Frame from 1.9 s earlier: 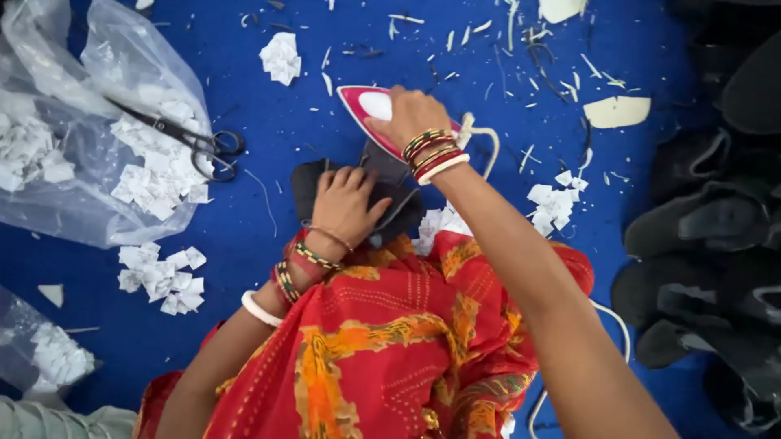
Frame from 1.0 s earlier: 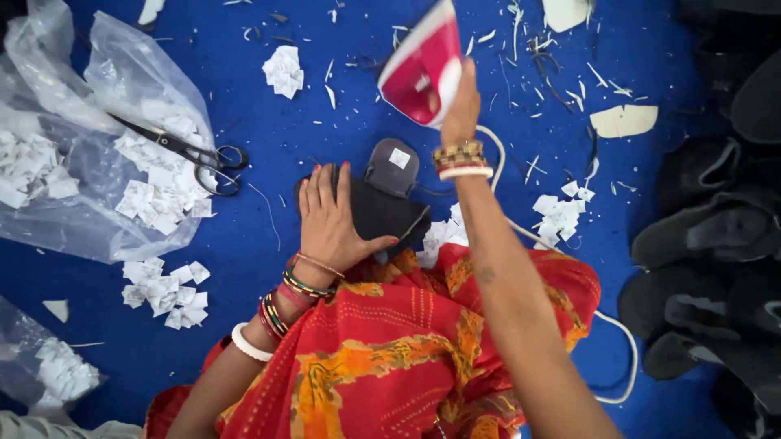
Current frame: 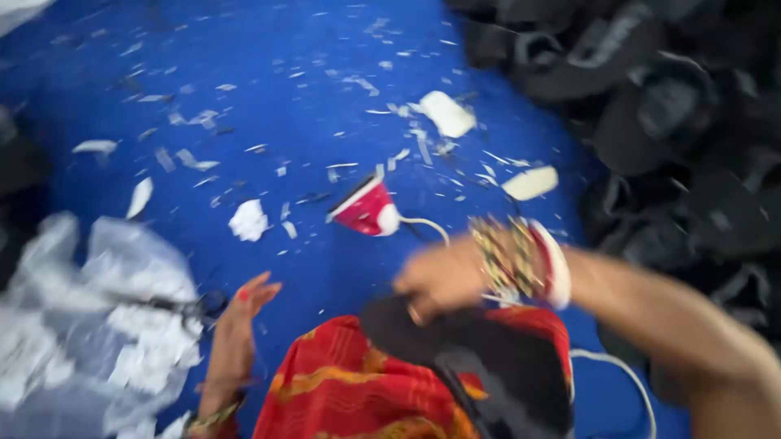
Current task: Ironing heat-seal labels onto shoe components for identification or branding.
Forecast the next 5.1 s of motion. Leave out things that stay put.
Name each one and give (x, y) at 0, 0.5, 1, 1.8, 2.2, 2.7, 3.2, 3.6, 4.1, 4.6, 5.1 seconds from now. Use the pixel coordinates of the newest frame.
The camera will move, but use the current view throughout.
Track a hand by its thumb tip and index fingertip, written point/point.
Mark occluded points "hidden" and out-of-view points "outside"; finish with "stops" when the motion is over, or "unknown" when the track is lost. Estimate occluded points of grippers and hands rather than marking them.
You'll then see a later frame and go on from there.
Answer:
pink and white electric iron: (366, 207) (366, 207) (366, 207) (366, 207) (366, 207) (366, 207) (366, 207) (366, 207) (366, 207) (366, 207) (352, 232)
black shoe upper with grey tongue: hidden hidden (667, 204) (346, 282) (288, 346) (337, 293) (338, 303) (338, 299) (334, 303) stops
small white label: hidden hidden hidden hidden hidden hidden (525, 243) (500, 231) (347, 254) (344, 259) (342, 260)
left hand: (241, 294)/(265, 278) (214, 307)/(227, 287) (282, 312)/(286, 291) (288, 296)/(309, 310) (248, 303)/(238, 242) (341, 314)/(352, 286) (344, 303)/(347, 289) (342, 298)/(345, 282) (337, 295)/(342, 260) stops
right hand: (415, 317)/(415, 310) (620, 162)/(642, 135) (635, 234)/(664, 222) (331, 343)/(367, 269) (332, 369)/(291, 340) (455, 250)/(440, 247) (529, 235)/(530, 235) (504, 231)/(509, 233) (353, 255)/(355, 245) (385, 245)/(413, 229) (338, 237)/(368, 216)

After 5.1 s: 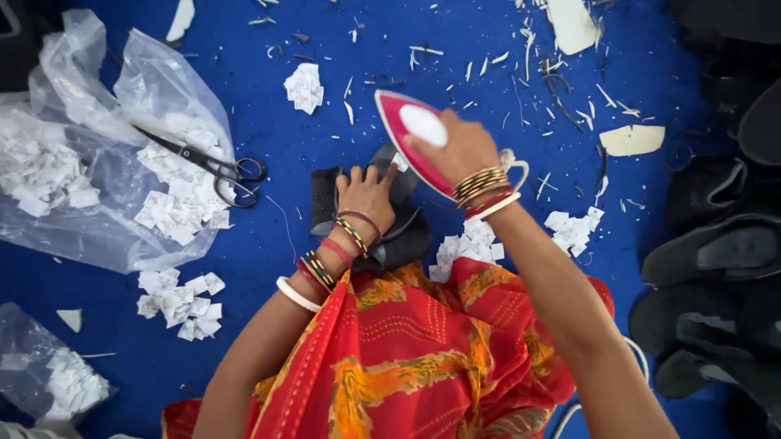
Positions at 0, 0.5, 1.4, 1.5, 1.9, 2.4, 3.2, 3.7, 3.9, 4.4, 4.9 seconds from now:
pink and white electric iron: (417, 137) (404, 116) (401, 144) (395, 129) (464, 77) (491, 124) stops
black shoe upper with grey tongue: (372, 210) (371, 206) (369, 211) (371, 208) (383, 201) (403, 220) hidden hidden hidden hidden hidden
black shoe upper with grey tongue: (716, 250) (716, 250) (716, 250) (716, 250) (716, 250) (716, 250) (716, 250) (753, 242) outside (386, 140) (342, 219)
small white label: (400, 162) (402, 155) (402, 155) (402, 155) (402, 155) (409, 176) hidden hidden hidden hidden hidden
left hand: (381, 198)/(394, 164) (380, 212)/(379, 199) (384, 210)/(377, 204) (384, 209)/(377, 202) (417, 225)/(395, 179) (393, 204)/(392, 188) (310, 177)/(320, 158) (319, 196)/(334, 173) (383, 212)/(398, 185) (324, 183)/(338, 143) (299, 210)/(318, 137)
right hand: (405, 136)/(441, 124) (392, 110)/(426, 100) (391, 146)/(424, 132) (384, 126)/(416, 110) (517, 77)/(502, 69) (518, 151)/(503, 144) outside (724, 245)/(761, 236) outside (511, 261)/(501, 190) (350, 256)/(344, 187)

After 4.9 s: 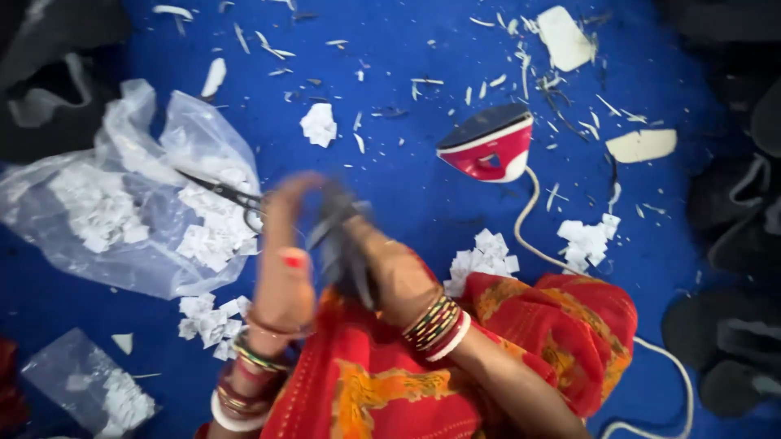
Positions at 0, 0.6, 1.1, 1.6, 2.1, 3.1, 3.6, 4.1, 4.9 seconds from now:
pink and white electric iron: (491, 146) (491, 146) (491, 146) (491, 146) (491, 146) (405, 161) (399, 170) (412, 185) (479, 152)
black shoe upper with grey tongue: (344, 250) (361, 219) (365, 225) (359, 231) (353, 236) (348, 230) (344, 228) (347, 230) (367, 233)
small white label: hidden hidden (503, 255) (399, 198) (393, 193) stops
left hand: (296, 246)/(317, 180) (387, 235)/(394, 220) (392, 243)/(395, 224) (399, 248)/(389, 215) (407, 243)/(389, 196) (403, 243)/(390, 217) (400, 243)/(393, 220) (396, 245)/(392, 222) (388, 234)/(379, 214)
right hand: (358, 284)/(348, 220) (489, 242)/(486, 232) (509, 261)/(509, 256) (401, 195)/(397, 188) (408, 193)/(413, 187) (380, 165)/(404, 144) (377, 180)/(401, 160) (389, 198)/(412, 173) (518, 164)/(498, 174)

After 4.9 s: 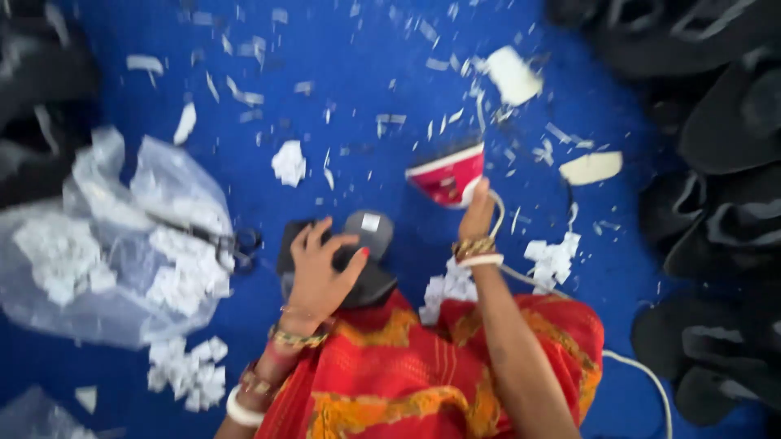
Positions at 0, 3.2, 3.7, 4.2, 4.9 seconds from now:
pink and white electric iron: (448, 173) (458, 154) stops
black shoe upper with grey tongue: hidden outside outside (667, 27) (456, 213)
right hand: (485, 183)/(467, 193) (566, 18)/outside (540, 9)/outside (666, 74)/(688, 48) (541, 213)/(545, 193)

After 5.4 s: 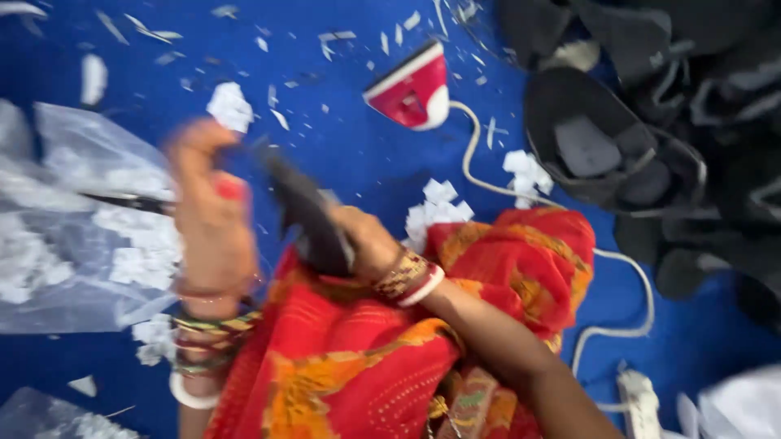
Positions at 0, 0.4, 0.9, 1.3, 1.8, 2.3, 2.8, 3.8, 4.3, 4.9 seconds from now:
pink and white electric iron: (410, 89) (410, 89) (410, 89) (410, 89) (410, 89) (410, 89) (357, 128) (324, 133) (336, 138) (336, 104)
black shoe upper with grey tongue: (305, 213) (337, 199) (332, 199) (327, 206) (318, 214) (321, 215) (327, 219) (316, 215) (321, 218) (325, 214)
small white label: hidden hidden hidden (436, 197) (345, 155) (346, 154) (349, 156) hidden hidden (342, 157)
left hand: (263, 177)/(249, 142) (343, 232)/(350, 192) (346, 219)/(355, 194) (344, 211)/(348, 192) (342, 209)/(339, 161) (351, 209)/(340, 159) (355, 212)/(343, 161) (362, 223)/(300, 174) (366, 224)/(295, 172) (367, 231)/(312, 181)
right hand: (319, 254)/(311, 212) (393, 179)/(374, 159) (536, 185)/(537, 179) (445, 191)/(433, 179) (346, 150)/(342, 143) (414, 154)/(445, 138) (340, 134)/(374, 115) (312, 138)/(336, 120) (324, 142)/(349, 126) (333, 105)/(358, 91)

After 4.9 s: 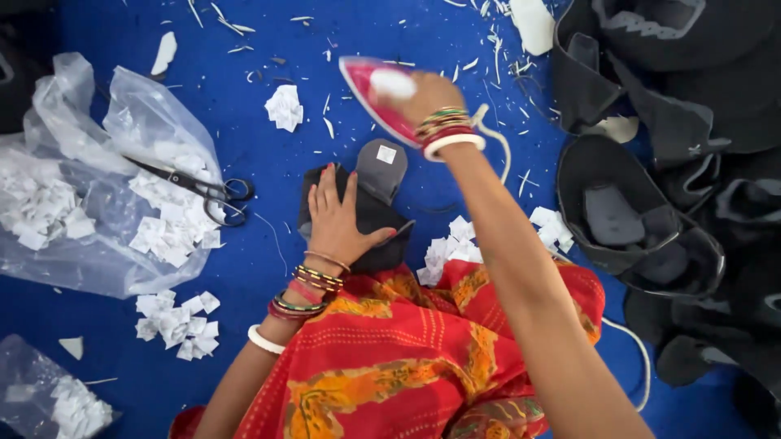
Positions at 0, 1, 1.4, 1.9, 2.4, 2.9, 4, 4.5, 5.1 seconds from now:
pink and white electric iron: (390, 100) (485, 111) stops
black shoe upper with grey tongue: (362, 207) (451, 258) hidden hidden hidden hidden hidden hidden hidden
black shoe upper with grey tongue: (614, 205) (614, 205) (614, 205) (617, 204) (544, 208) (340, 216) (357, 210) (358, 205) (359, 203)
left hand: (393, 231)/(350, 171) (231, 159)/(240, 124) (240, 158)/(254, 133) (285, 162)/(301, 145) (404, 208)/(407, 160) (322, 226)/(304, 169) (373, 217)/(366, 199) (374, 213)/(370, 186) (374, 213)/(377, 183)
right hand: (388, 100)/(412, 91) (400, 174)/(407, 155) (636, 23)/(651, 11) (662, 237)/(698, 238) (634, 264)/(661, 256) (349, 249)/(347, 186) (547, 211)/(544, 202) (550, 210)/(553, 200) (586, 223)/(586, 211)

